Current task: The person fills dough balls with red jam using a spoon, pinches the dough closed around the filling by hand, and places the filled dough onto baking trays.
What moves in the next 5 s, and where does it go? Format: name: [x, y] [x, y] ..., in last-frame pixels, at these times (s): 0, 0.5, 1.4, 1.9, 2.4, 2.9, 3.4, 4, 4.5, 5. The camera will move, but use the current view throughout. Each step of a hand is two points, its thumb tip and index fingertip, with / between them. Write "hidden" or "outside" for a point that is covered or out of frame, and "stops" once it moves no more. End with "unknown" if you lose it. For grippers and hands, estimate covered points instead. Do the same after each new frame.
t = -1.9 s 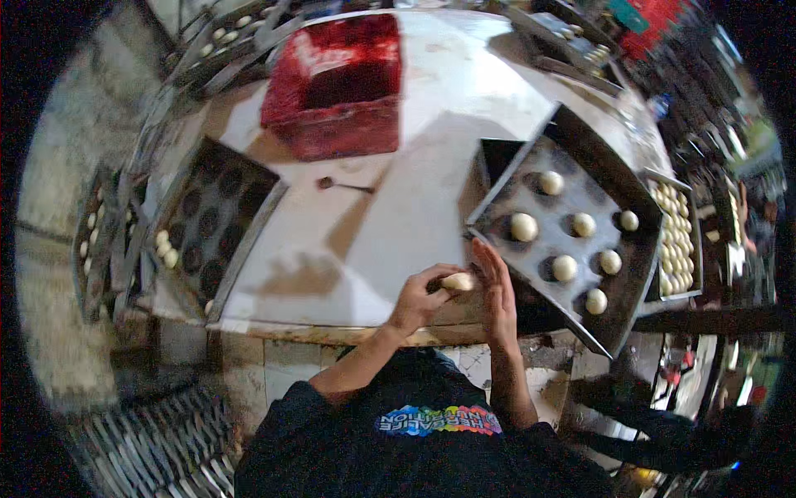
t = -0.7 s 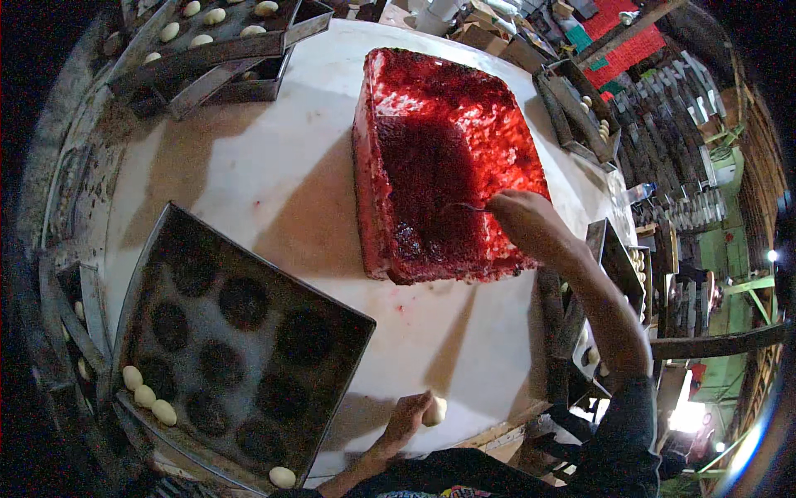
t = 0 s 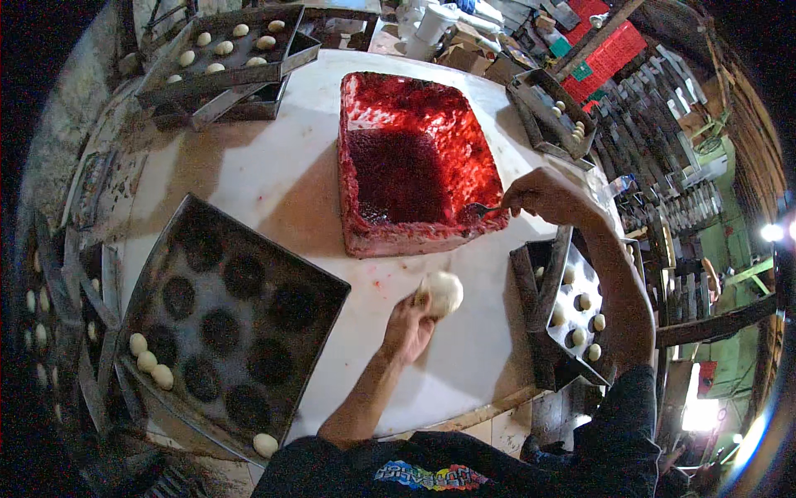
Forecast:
metal spoon: [488, 209] [452, 272] [405, 284] stops
dough ball: [440, 294] [427, 280] [376, 364] [418, 392] [488, 417] [487, 411] [454, 396] [410, 381] [400, 377] [422, 365]
left hand: [426, 296]/[434, 286] [404, 281]/[427, 266] [372, 383]/[368, 352] [411, 404]/[414, 375] [482, 422]/[489, 402] [484, 417]/[485, 398] [446, 396]/[456, 387] [408, 384]/[410, 370] [409, 407]/[383, 368] [324, 436]/[310, 390]
right hand: [517, 206]/[508, 208] [474, 272]/[467, 269] [403, 341]/[375, 347] [426, 422]/[440, 401] [503, 421]/[522, 409] [501, 423]/[504, 414] [461, 402]/[468, 396] [418, 400]/[421, 394] [419, 376]/[420, 357] [414, 372]/[420, 352]

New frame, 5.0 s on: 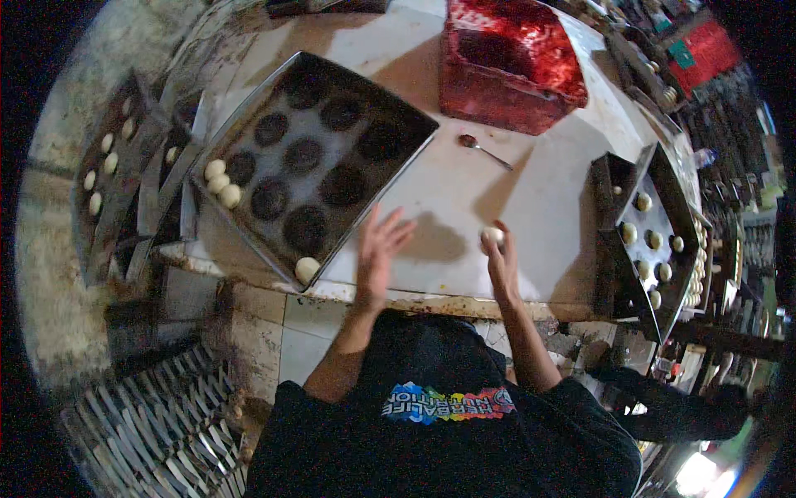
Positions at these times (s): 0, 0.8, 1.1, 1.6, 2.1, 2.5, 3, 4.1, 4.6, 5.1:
metal spoon: [484, 151] [484, 151] [484, 151] [484, 151] [484, 151] [484, 151] [493, 153] [522, 74] [520, 182] [485, 152]
dough ball: [493, 237] [528, 239] [497, 253] [660, 240] [673, 221] stops
dough ball: [307, 269] [281, 221] [281, 138] [488, 189] [539, 242] [596, 260] [505, 245] [482, 174] [494, 180] [471, 184]
left hand: [379, 241]/[380, 204] [274, 222]/[275, 206] [255, 145]/[259, 117] [451, 190]/[467, 178] [521, 246]/[515, 221] [593, 266]/[596, 255] [495, 256]/[501, 249] [479, 175]/[485, 177] [473, 165]/[495, 171] [460, 200]/[463, 179]
right hand: [484, 235]/[493, 224] [523, 240]/[530, 229] [496, 265]/[501, 244] [660, 252]/[665, 233] [682, 226]/[691, 207] [649, 267]/[630, 238] [504, 171]/[509, 160] [545, 83]/[538, 83] [548, 185]/[535, 178] [489, 154]/[488, 148]

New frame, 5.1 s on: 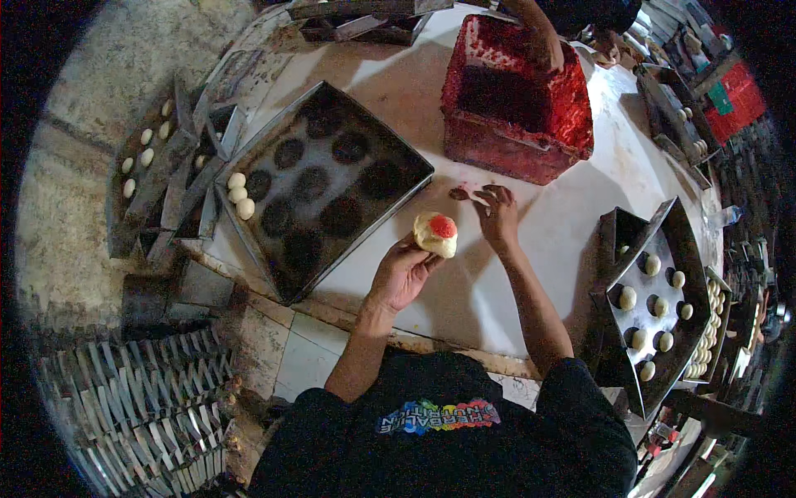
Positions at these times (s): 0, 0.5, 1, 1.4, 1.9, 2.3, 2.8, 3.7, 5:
dough ball: [435, 234] [435, 254] [412, 264] [446, 292] [495, 333] [494, 320] [518, 299] [477, 309] [669, 244]
left hand: [425, 247]/[434, 227] [426, 254]/[439, 240] [408, 265]/[413, 246] [437, 296]/[455, 285] [490, 326]/[503, 323] [497, 353]/[495, 305] [425, 288]/[424, 239] [482, 258]/[484, 236] [485, 295]/[492, 292]
right hand: [476, 200]/[477, 194] [452, 274]/[450, 255] [408, 291]/[423, 277] [452, 294]/[465, 290] [498, 341]/[506, 336] [502, 319]/[511, 306] [514, 298]/[529, 288] [478, 322]/[480, 305] [493, 229]/[494, 218]

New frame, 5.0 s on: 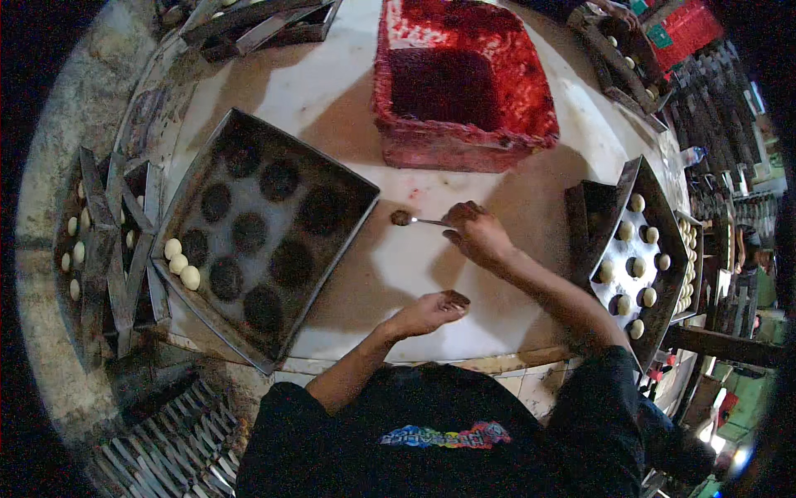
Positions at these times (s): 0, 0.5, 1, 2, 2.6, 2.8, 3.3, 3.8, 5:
metal spoon: [422, 220] [434, 194] [466, 88] [608, 87] [656, 266] [628, 276] [555, 254] [447, 226] [447, 226]
dark baking tray with round marks: [257, 234] [257, 234] [257, 234] [257, 234] [257, 234] [257, 234] [257, 234] [257, 234] [603, 334]
left hand: [461, 308]/[467, 300] [434, 333]/[447, 328] [423, 344]/[441, 345] [487, 344]/[495, 336] [535, 356]/[536, 344] [529, 364]/[534, 351] [460, 364]/[469, 348] [247, 369]/[257, 359] [502, 319]/[501, 271]
right hand: [453, 235]/[451, 223] [455, 210]/[450, 205] [488, 97]/[491, 99] [623, 112]/[609, 115] [650, 281]/[650, 273] [632, 285]/[629, 280] [564, 276]/[560, 261] [407, 251]/[418, 237] [563, 424]/[602, 417]

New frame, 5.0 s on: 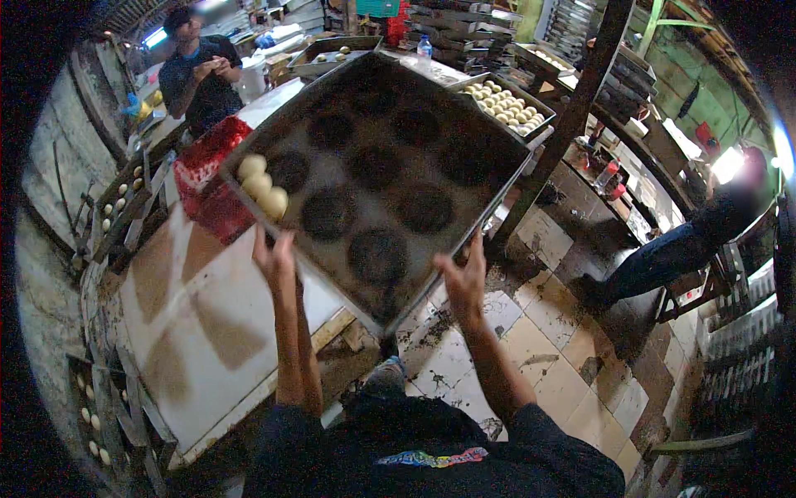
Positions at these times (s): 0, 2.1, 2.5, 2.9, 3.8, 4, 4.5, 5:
metal spoon: [273, 242] [273, 242] [273, 242] [273, 242] [237, 179] [243, 179] [260, 180] [268, 233]
dark baking tray with round marks: [377, 181] [418, 126] stops
dough ball: hidden [361, 219] [324, 313] [312, 324] [245, 290] [246, 291] [248, 213] [252, 248]
left hand: [283, 234]/[264, 216] [355, 231]/[346, 226] [330, 313]/[321, 306] [300, 316]/[308, 314] [241, 292]/[248, 288] [242, 292]/[247, 287] [233, 218]/[243, 209] [239, 259]/[244, 247]
right hand: [440, 255]/[472, 216] [428, 204]/[416, 197] [328, 288]/[318, 284] [289, 307]/[288, 313] [242, 172]/[243, 172] [258, 188]/[255, 191] [273, 169]/[271, 172] [283, 231]/[276, 228]

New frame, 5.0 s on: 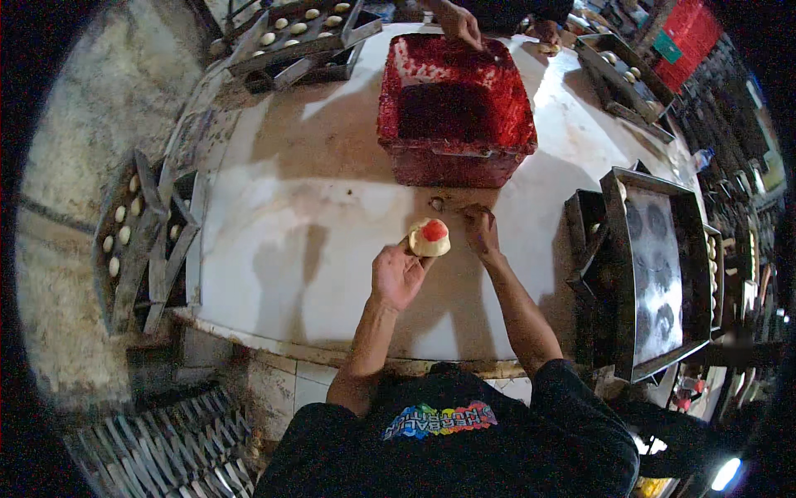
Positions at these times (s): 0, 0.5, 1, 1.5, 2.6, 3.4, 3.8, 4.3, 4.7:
dough ball: [429, 238] [427, 268] [427, 281] [400, 281] [408, 293] [486, 299] [513, 318] [555, 347] [594, 375]
dough ball: hidden hidden hidden hidden hidden [626, 215] [623, 210] [621, 182] [541, 233]
left hand: [405, 237]/[420, 226] [417, 272]/[429, 257] [417, 283]/[430, 270] [401, 285]/[401, 269] [406, 290]/[416, 286] [465, 270]/[470, 264] [617, 211]/[619, 193] [611, 167]/[611, 156] [510, 214]/[538, 220]
right hand: [465, 220]/[461, 210] [456, 267]/[445, 261] [430, 297]/[441, 276] [414, 303]/[413, 291] [411, 296]/[422, 292] [484, 298]/[501, 281] [467, 315]/[475, 307] [464, 320]/[469, 312] [588, 391]/[602, 358]

